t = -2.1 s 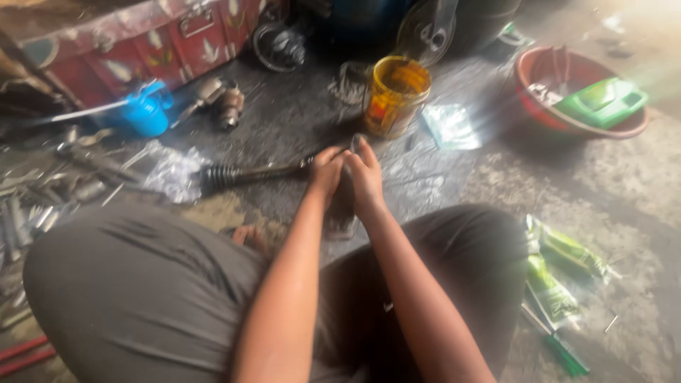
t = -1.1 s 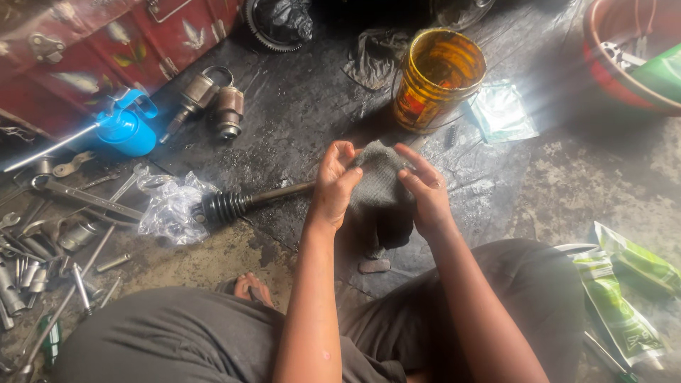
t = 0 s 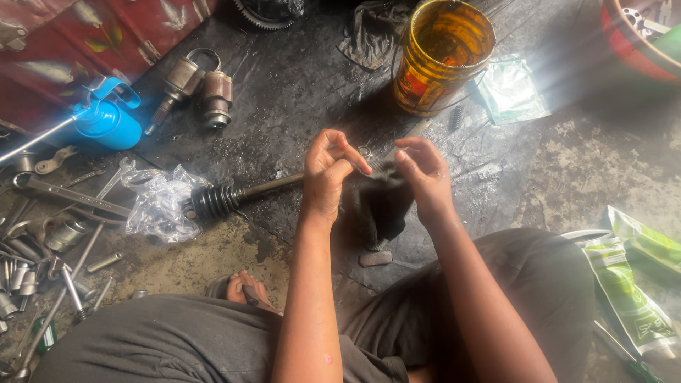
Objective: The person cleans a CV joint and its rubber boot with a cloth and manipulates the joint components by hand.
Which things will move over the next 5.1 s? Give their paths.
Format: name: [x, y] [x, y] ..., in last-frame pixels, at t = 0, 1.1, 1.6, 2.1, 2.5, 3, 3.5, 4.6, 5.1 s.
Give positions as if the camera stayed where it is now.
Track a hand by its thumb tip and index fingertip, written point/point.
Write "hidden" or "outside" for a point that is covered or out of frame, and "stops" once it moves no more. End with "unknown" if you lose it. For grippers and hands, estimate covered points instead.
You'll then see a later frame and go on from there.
grey cleaning cloth: [381, 204] [396, 199] [362, 192] [403, 192] [403, 186] [384, 181] [368, 172] [384, 184] [384, 191]
left hand: [349, 165]/[345, 144] [391, 163]/[391, 166] [334, 137]/[337, 136] [390, 161]/[391, 169] [371, 145]/[376, 147] [370, 145]/[381, 154] [331, 135]/[340, 140] [359, 148]/[361, 151] [372, 166]/[374, 159]
right hand: [396, 156]/[397, 148] [418, 146]/[405, 158] [371, 204]/[374, 215] [431, 160]/[410, 161] [427, 161]/[407, 168] [435, 138]/[390, 145] [396, 169]/[389, 167] [401, 152]/[397, 153] [389, 160]/[392, 150]

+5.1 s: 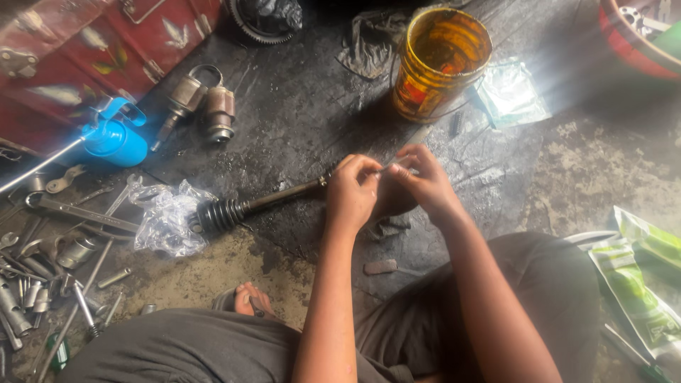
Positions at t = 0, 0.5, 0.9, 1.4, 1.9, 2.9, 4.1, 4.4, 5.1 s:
grey cleaning cloth: [389, 200] [389, 203] [378, 210] [382, 216] [371, 224] [367, 232] [395, 224] [385, 223] [375, 226]
CV axle shaft with black rubber boots: [285, 195] [285, 195] [285, 195] [284, 203] [298, 210] [291, 212] [287, 215] [300, 209] [294, 209]
left hand: [376, 175]/[378, 168] [376, 191]/[373, 186] [358, 173]/[354, 172] [355, 188]/[342, 161] [368, 207]/[356, 166] [371, 204]/[353, 167] [373, 203]/[351, 165] [371, 199]/[357, 161] [365, 173]/[360, 158]
right hand: [394, 169]/[396, 158] [385, 186]/[391, 180] [379, 179]/[379, 180] [393, 168]/[396, 166] [375, 183]/[372, 178] [384, 220]/[374, 181] [411, 166]/[405, 161] [390, 177]/[383, 158] [380, 195]/[373, 179]

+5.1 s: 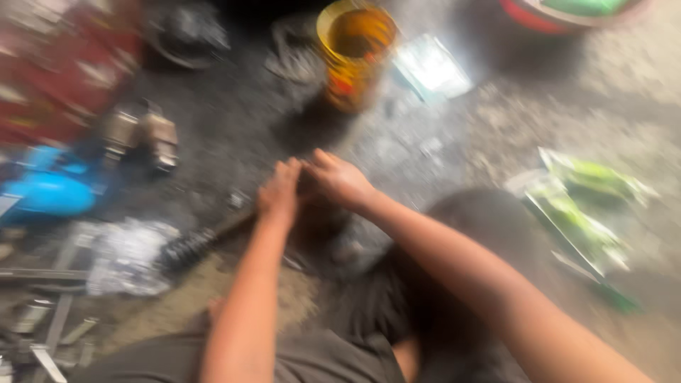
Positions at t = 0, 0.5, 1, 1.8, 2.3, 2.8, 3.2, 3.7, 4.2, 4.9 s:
grey cleaning cloth: [323, 213] [327, 210] [331, 211] [339, 204] [333, 206] [322, 192] [331, 203] [325, 205] [322, 207] [329, 209]
CV axle shaft with black rubber boots: [244, 218] [245, 220] [245, 215] [255, 224] [247, 223] [244, 195] [250, 213] [241, 204] [240, 202] [243, 197]
left hand: [306, 168]/[298, 155] [316, 190]/[292, 161] [314, 193]/[292, 159] [298, 195]/[300, 161] [317, 188]/[290, 161] [307, 158]/[291, 134] [291, 156]/[296, 172] [285, 151]/[288, 168] stops
right hand: [321, 184]/[310, 170] [309, 163]/[307, 147] [307, 165]/[306, 145] [322, 166]/[317, 151] [319, 174]/[305, 144] [320, 155]/[305, 120] [315, 159]/[307, 141] [318, 170]/[297, 141] [313, 169]/[302, 151] [322, 173]/[307, 157]

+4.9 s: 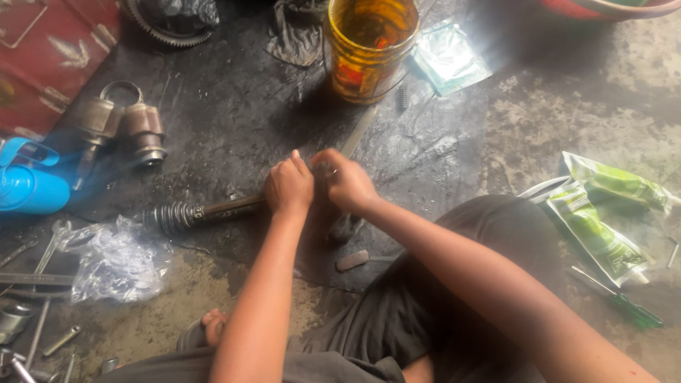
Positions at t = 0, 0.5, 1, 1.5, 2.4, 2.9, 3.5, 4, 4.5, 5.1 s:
grey cleaning cloth: [340, 220] [334, 218] [334, 216] [335, 216] [341, 212] [337, 215] [336, 212] [336, 214] [334, 211] [358, 164]
CV axle shaft with black rubber boots: [245, 203] [244, 202] [245, 199] [243, 196] [242, 189] [240, 188] [240, 184] stops
left hand: [297, 153]/[299, 170] [294, 152]/[298, 161] [291, 145]/[296, 153] [287, 141]/[289, 145] [296, 144]/[278, 127] [288, 138]/[274, 128] [289, 140]/[277, 130] [288, 141]/[273, 128] stops
right hand: [334, 181]/[317, 162] [333, 182]/[319, 150] [331, 182]/[309, 147] [331, 178]/[309, 143] [326, 162]/[312, 133] [330, 174]/[315, 143] [323, 170]/[311, 151] [332, 162]/[318, 145] [325, 164]/[315, 145] [396, 104]/[387, 105]

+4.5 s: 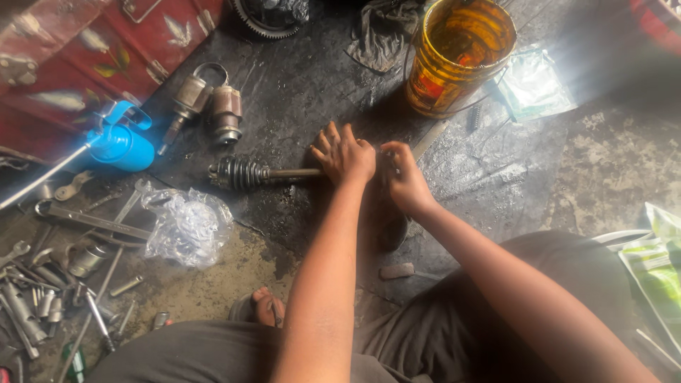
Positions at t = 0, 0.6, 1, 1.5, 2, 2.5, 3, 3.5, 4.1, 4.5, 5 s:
grey cleaning cloth: [390, 218] [422, 177] [400, 207] [398, 215] [392, 206] [394, 213] [395, 212] [395, 212] [398, 213] [391, 212] [397, 222]
left hand: [358, 140]/[346, 126] [359, 139]/[344, 122] [358, 135]/[338, 120] [357, 135]/[337, 119] [356, 136]/[337, 120] [356, 137]/[338, 120] [358, 140]/[341, 122] [358, 146]/[347, 129] [366, 149]/[355, 129] [368, 153]/[360, 130] [356, 149]/[324, 116]
right hand: [391, 170]/[385, 150] [476, 123]/[466, 123] [406, 168]/[406, 168] [398, 185]/[394, 180] [390, 184]/[378, 173] [398, 169]/[394, 178] [394, 169]/[390, 174] [390, 167]/[385, 175] [391, 167]/[391, 181] [391, 171]/[390, 185] [472, 160]/[452, 174]

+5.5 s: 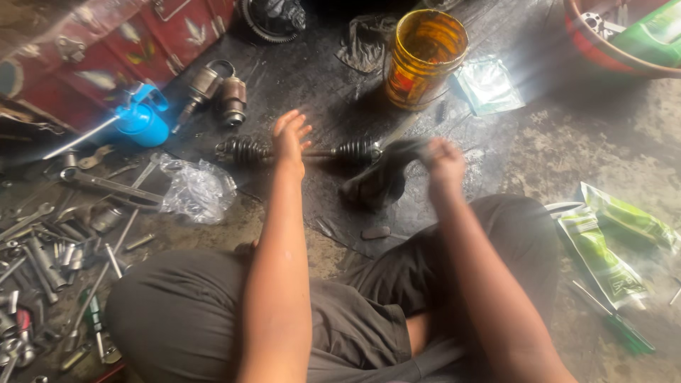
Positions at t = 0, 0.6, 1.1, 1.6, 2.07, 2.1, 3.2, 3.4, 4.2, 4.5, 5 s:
grey cleaning cloth: [385, 176] [406, 155] [381, 149] [376, 150] [387, 133] [396, 131] [417, 138] [387, 140] [415, 149] [414, 164] [380, 169]
CV axle shaft with black rubber boots: [303, 152] [303, 152] [303, 152] [303, 152] [303, 152] [303, 152] [305, 168] [305, 165] [304, 165] [304, 165] [302, 173]
left hand: [298, 119]/[297, 109] [403, 142]/[395, 116] [371, 120]/[379, 91] [372, 122]/[358, 86] [425, 158]/[405, 113] [427, 157]/[407, 111] [360, 163]/[345, 133] [360, 153]/[351, 129] [448, 179]/[463, 168] [471, 224]/[493, 214] [348, 151]/[340, 145]
right hand: [426, 143]/[426, 140] [438, 105]/[435, 85] [400, 134]/[378, 129] [365, 162]/[355, 164] [435, 137]/[416, 128] [442, 133]/[424, 123] [423, 129]/[417, 129] [393, 146]/[384, 133] [417, 167]/[414, 162] [408, 167]/[406, 166] [373, 149]/[378, 149]

